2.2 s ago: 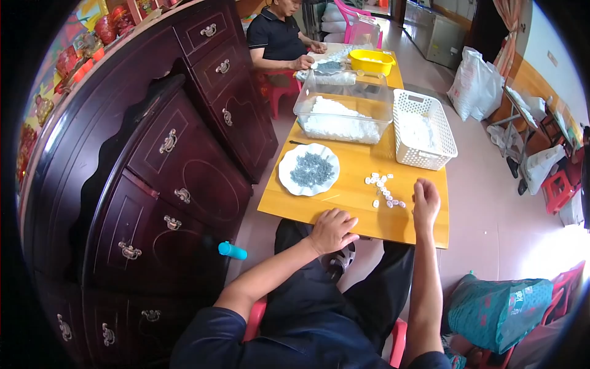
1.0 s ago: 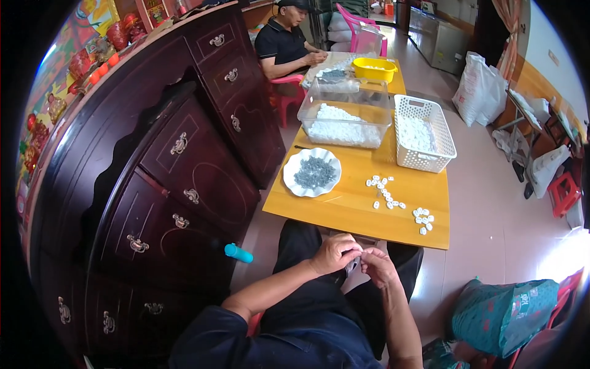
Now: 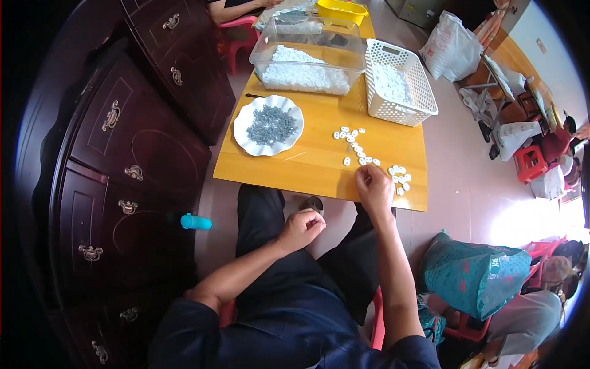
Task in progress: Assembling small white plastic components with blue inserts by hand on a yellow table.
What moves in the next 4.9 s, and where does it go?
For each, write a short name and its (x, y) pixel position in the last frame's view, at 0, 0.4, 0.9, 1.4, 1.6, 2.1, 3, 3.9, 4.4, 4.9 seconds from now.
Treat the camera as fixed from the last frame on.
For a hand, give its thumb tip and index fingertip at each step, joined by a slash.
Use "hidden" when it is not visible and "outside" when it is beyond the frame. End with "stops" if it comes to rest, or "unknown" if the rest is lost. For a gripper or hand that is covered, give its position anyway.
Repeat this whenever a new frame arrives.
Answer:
left hand: (323, 223)/(322, 223) (323, 225)/(321, 225) (326, 222)/(325, 223) (338, 218)/(338, 217) (340, 219)/(340, 218) (338, 218)/(337, 217) (339, 217)/(338, 217) (341, 194)/(342, 186) (343, 160)/(340, 154) (335, 172)/(335, 170)
right hand: (360, 174)/(362, 175) (360, 160)/(362, 162) (355, 212)/(353, 214) (351, 217)/(348, 217) (347, 217)/(343, 218) (347, 219)/(345, 216) (344, 219)/(342, 216) (351, 215)/(351, 211) stops

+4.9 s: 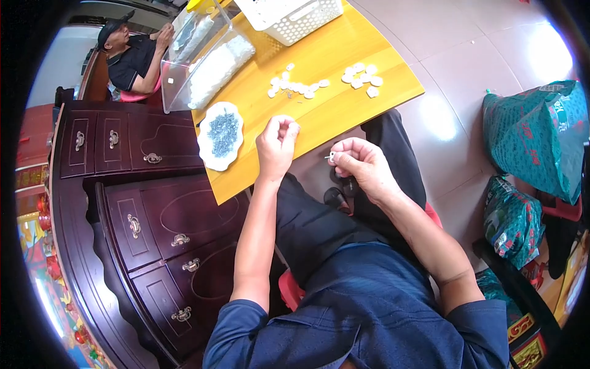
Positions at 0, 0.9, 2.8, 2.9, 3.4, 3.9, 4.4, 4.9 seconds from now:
left hand: (296, 126)/(294, 125) (319, 167)/(319, 153) (323, 168)/(318, 153) unknown

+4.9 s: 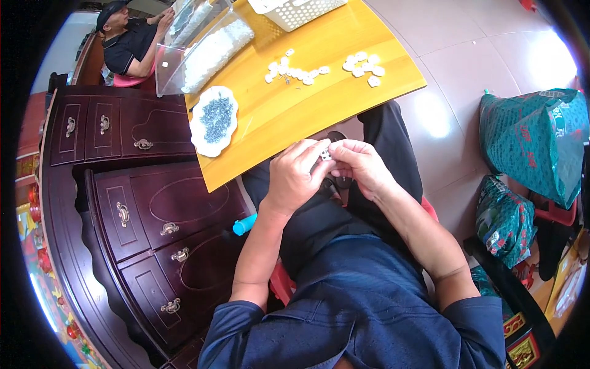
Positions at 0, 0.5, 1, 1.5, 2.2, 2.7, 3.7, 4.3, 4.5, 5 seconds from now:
left hand: (327, 160)/(326, 143) (326, 160)/(326, 144) (326, 153)/(327, 142) (328, 152)/(328, 139) (336, 104)/(333, 99) (301, 98)/(298, 87) (278, 105)/(281, 108) (298, 114)/(299, 110) (320, 133)/(323, 128) (328, 153)/(331, 150)
right hand: (333, 147)/(326, 151) (330, 148)/(325, 155) (333, 146)/(326, 152) (334, 144)/(327, 150) (348, 134)/(340, 135) (345, 137)/(338, 139) (296, 51)/(296, 48) (316, 90)/(320, 90) (343, 133)/(347, 132) (344, 148)/(345, 148)

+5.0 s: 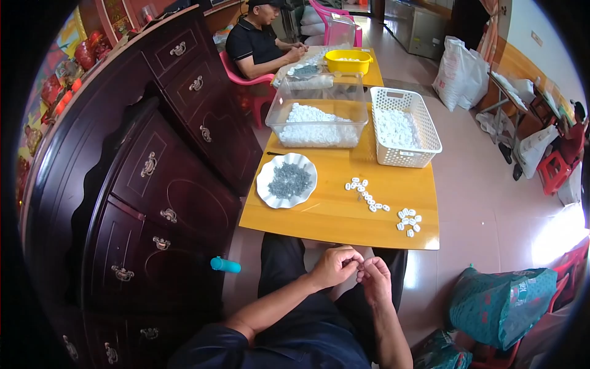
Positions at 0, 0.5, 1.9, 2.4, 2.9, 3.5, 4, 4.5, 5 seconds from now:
small white oval plastic piece: hidden hidden (358, 265) (359, 266) (362, 261) (360, 261) (358, 262) (358, 262) (373, 257)
small thin metal insert: hidden hidden hidden hidden (360, 260) (359, 261) (357, 262) (357, 262) (370, 254)
left hand: (357, 261)/(360, 260) (354, 266)/(361, 254) (358, 263)/(357, 261) (358, 260)/(357, 260) (356, 259)/(356, 258) (357, 259)/(357, 258) (356, 260)/(356, 260) (356, 260)/(357, 261) (359, 240)/(363, 233)
right hand: (366, 263)/(367, 264) (359, 267)/(358, 268) (363, 262)/(358, 266) (361, 265)/(356, 268) (365, 262)/(363, 263) (363, 263)/(361, 263) (361, 263)/(360, 263) (361, 262)/(360, 263) (374, 258)/(373, 260)

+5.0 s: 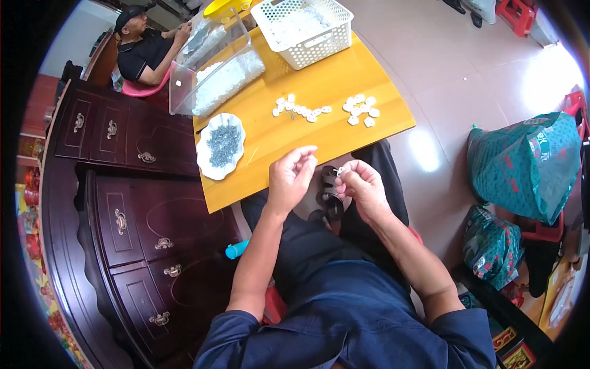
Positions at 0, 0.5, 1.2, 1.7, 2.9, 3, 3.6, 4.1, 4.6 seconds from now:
small white oval plastic piece: (326, 110) (328, 109) (322, 156) (324, 170) (318, 175) (318, 174) (322, 176) (324, 174) (327, 172)
left hand: (314, 161)/(315, 151) (327, 110)/(325, 103) (324, 160)/(325, 150) (326, 175)/(326, 162) (322, 176)/(327, 168) (322, 176)/(324, 166) (323, 180)/(323, 167) (323, 180)/(324, 167) (328, 179)/(328, 167)

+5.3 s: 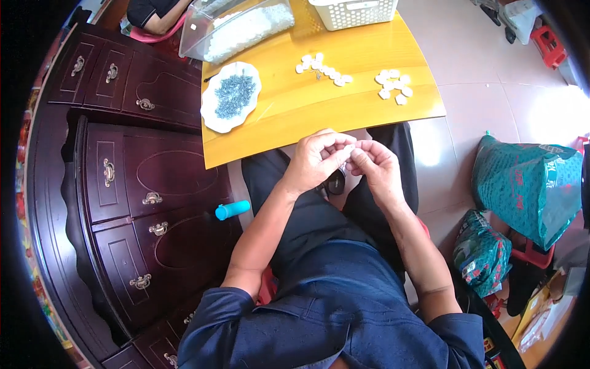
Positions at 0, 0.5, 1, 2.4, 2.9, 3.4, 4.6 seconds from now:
left hand: (348, 153)/(351, 143) (353, 160)/(354, 140) (350, 161)/(354, 144) (377, 146)/(379, 126) (398, 138)/(401, 106) (412, 118)/(416, 83) (411, 164)/(414, 146)
right hand: (354, 149)/(351, 146) (358, 150)/(352, 151) (359, 151)/(350, 153) (383, 138)/(371, 137) (411, 119)/(394, 110) (410, 121)/(398, 113) (387, 138)/(378, 134)

